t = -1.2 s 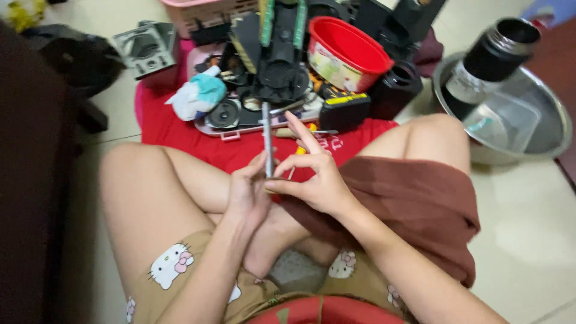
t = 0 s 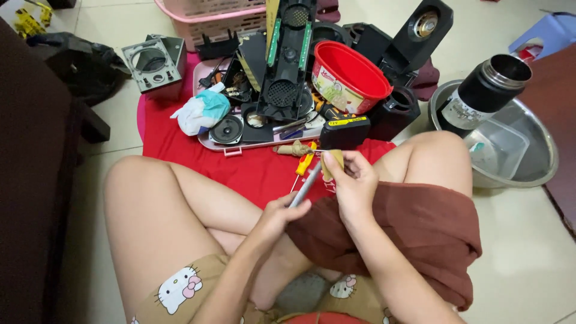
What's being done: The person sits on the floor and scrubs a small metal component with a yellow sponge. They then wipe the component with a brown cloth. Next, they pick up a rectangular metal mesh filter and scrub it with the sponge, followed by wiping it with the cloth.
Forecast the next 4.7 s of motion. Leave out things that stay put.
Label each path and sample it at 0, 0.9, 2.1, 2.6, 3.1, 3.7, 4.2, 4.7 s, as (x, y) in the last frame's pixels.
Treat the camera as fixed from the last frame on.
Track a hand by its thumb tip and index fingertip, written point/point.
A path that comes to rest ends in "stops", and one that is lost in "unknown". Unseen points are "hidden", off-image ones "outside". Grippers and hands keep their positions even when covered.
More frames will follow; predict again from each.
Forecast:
rectangular metal mesh filter: (306, 185) (277, 192) (274, 195) (264, 201) (327, 208) (357, 239) (387, 175) (321, 189)
small yellow sponge: (333, 163) (288, 178) (322, 166) (300, 173) (270, 184) stops
brown cloth: (405, 232) (405, 232) (405, 232) (424, 246) (427, 229) (432, 234) (452, 225) (438, 240)
left hand: (315, 205)/(311, 197) (284, 201)/(282, 194) (269, 192)/(265, 176) (264, 202)/(272, 173) (300, 173)/(334, 172) (376, 213)/(380, 219) (383, 237)/(385, 229) (330, 170)/(313, 172)
right hand: (321, 156)/(330, 154) (274, 179)/(284, 170) (316, 166)/(324, 159) (302, 260)/(303, 233) (373, 211)/(363, 170) (371, 164)/(358, 173) (451, 151)/(442, 162) (377, 196)/(370, 189)

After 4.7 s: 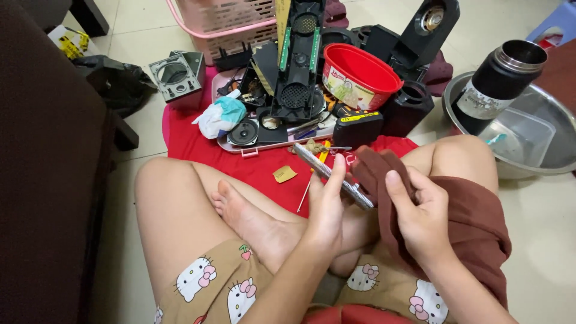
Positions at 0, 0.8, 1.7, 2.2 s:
rectangular metal mesh filter: (334, 176) (343, 192) (354, 168) (338, 153)
brown cloth: (455, 221) (435, 211) (446, 212) (438, 217)
left hand: (341, 154)/(326, 162) (345, 164)/(338, 154) (371, 167)/(354, 138) (349, 155)/(337, 133)
right hand: (388, 175)/(380, 169) (345, 168)/(343, 149) (361, 162)/(363, 150) (331, 219)/(330, 188)

